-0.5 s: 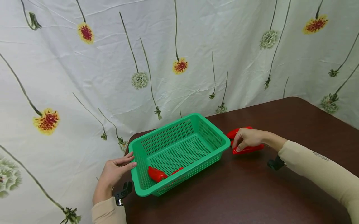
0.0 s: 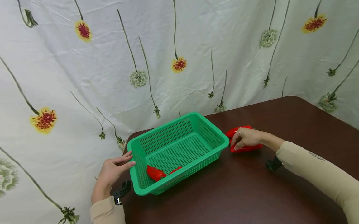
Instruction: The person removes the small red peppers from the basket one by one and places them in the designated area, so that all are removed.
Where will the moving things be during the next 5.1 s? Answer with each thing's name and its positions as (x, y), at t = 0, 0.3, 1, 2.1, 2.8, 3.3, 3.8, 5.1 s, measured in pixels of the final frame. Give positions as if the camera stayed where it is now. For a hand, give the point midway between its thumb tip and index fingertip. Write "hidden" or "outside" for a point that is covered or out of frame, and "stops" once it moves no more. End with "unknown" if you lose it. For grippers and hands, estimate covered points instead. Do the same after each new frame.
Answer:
small red pepper: (247, 148) (247, 148) (246, 148) (241, 152) stops
right hand: (225, 148) (225, 148) (225, 147) (206, 126) (172, 146) (170, 154) (172, 163) (176, 172)

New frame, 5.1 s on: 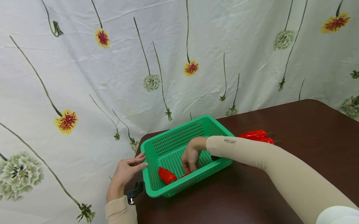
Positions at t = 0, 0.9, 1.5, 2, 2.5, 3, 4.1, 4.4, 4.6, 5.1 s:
small red pepper: (184, 177) (185, 173) (180, 165) (183, 156) (189, 148) (207, 144) (258, 147) (263, 149) (267, 154) (270, 163)
right hand: (187, 174) (184, 168) (180, 156) (184, 146) (191, 139) (210, 135) (259, 141) (268, 147) (272, 150) (272, 158)

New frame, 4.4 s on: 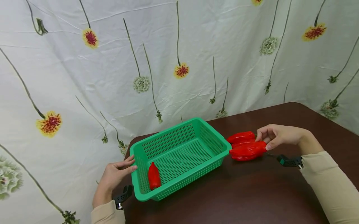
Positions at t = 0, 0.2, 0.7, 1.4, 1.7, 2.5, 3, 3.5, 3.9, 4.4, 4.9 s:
small red pepper: (248, 149) (253, 153) (257, 162) (255, 164) (255, 163) (254, 165) stops
right hand: (255, 147) (258, 151) (259, 158) (261, 160) (261, 160) (260, 159) (262, 155) (232, 139) (201, 134) (170, 143) (151, 159)

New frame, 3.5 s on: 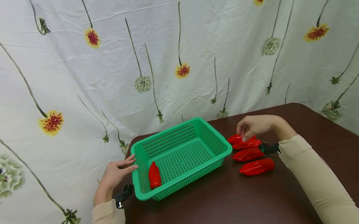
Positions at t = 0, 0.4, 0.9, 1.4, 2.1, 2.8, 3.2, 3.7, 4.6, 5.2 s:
right hand: (233, 139) (202, 135) (171, 143) (152, 159) (147, 161) (145, 166) (146, 168) (152, 170) (157, 172) (159, 167)

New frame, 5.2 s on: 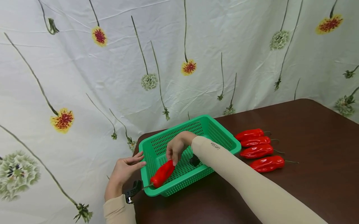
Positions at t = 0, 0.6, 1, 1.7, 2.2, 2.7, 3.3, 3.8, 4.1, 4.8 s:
small red pepper: (163, 174) (162, 165) (166, 156) (179, 144) (192, 144) (204, 150) (227, 171) (242, 179) (250, 179) (263, 179)
right hand: (167, 164) (163, 153) (164, 143) (172, 131) (182, 129) (189, 134) (209, 159) (220, 174) (226, 179) (240, 180)

